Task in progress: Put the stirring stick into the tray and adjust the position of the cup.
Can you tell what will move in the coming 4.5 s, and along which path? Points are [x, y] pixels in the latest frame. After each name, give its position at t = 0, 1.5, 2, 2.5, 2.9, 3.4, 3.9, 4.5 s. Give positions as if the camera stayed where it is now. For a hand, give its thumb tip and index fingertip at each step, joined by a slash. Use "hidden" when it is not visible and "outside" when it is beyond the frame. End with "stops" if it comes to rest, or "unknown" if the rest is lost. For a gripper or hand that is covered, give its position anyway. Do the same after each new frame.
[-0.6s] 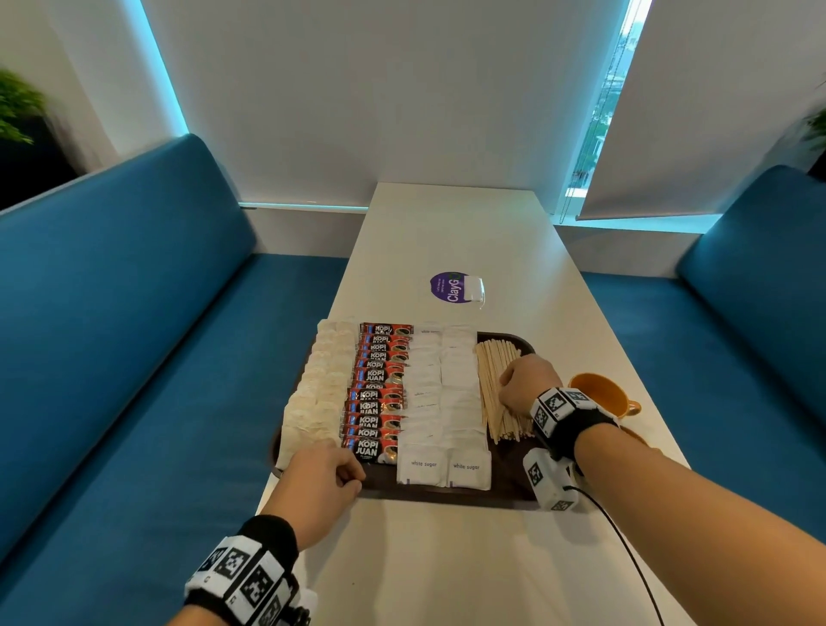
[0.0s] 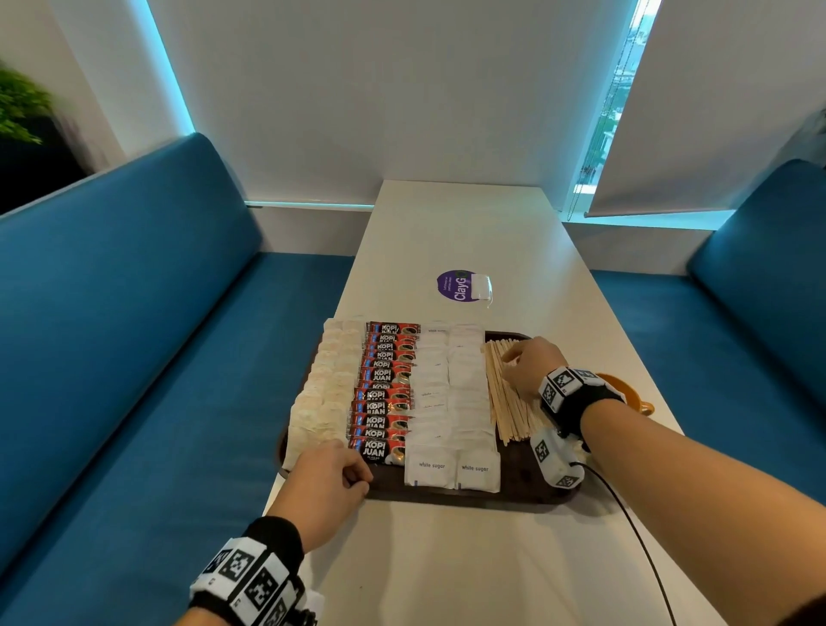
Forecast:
dark brown tray of sachets: [418, 416] [418, 416] [418, 416] [418, 416] [418, 416] [418, 416] [426, 413] [423, 362]
bunch of wooden stirring sticks: [510, 390] [515, 384] [515, 383] [511, 383] [509, 384] [505, 339] stops
left hand: [369, 480]/[376, 478] [366, 483]/[374, 483] [369, 483]/[376, 482] [367, 482]/[373, 481] [366, 482]/[374, 481] [353, 483]/[360, 478] [315, 484]/[278, 452] [320, 423]/[303, 404]
right hand: [511, 368]/[505, 362] [525, 447]/[530, 453] [522, 423]/[524, 432] [530, 396]/[534, 392] [524, 392]/[528, 385] [533, 413]/[530, 404] [545, 502]/[574, 474] [525, 433]/[535, 423]

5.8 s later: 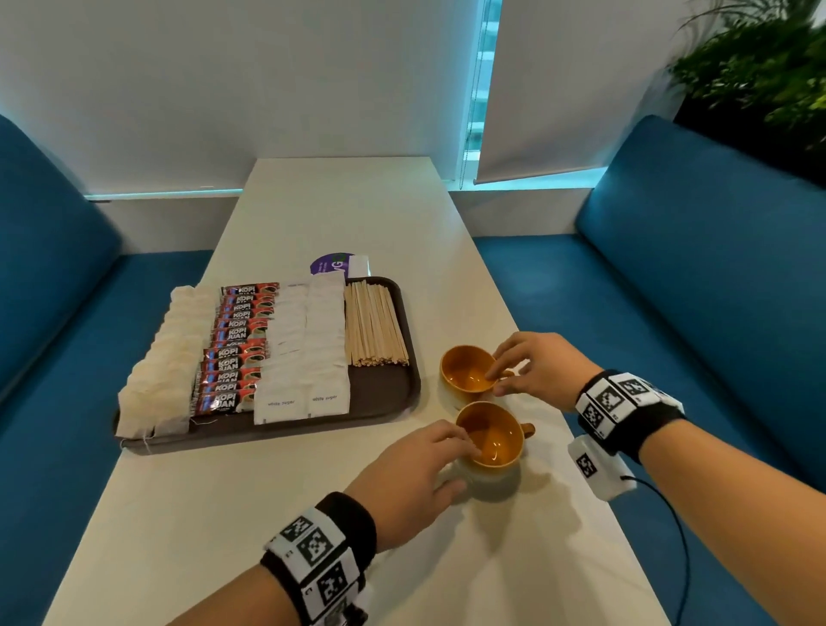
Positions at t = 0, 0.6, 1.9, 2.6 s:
orange cup: [467, 374] [436, 308] [410, 276] [410, 276]
orange cup: [489, 439] [381, 445] [363, 457] [460, 364]
left hand: [469, 478]/[487, 450] [372, 493]/[376, 478] [302, 454]/[311, 414] [222, 440]/[238, 424]
right hand: [491, 393]/[487, 382] [458, 312]/[458, 303] [356, 510]/[376, 403] [454, 392]/[478, 338]

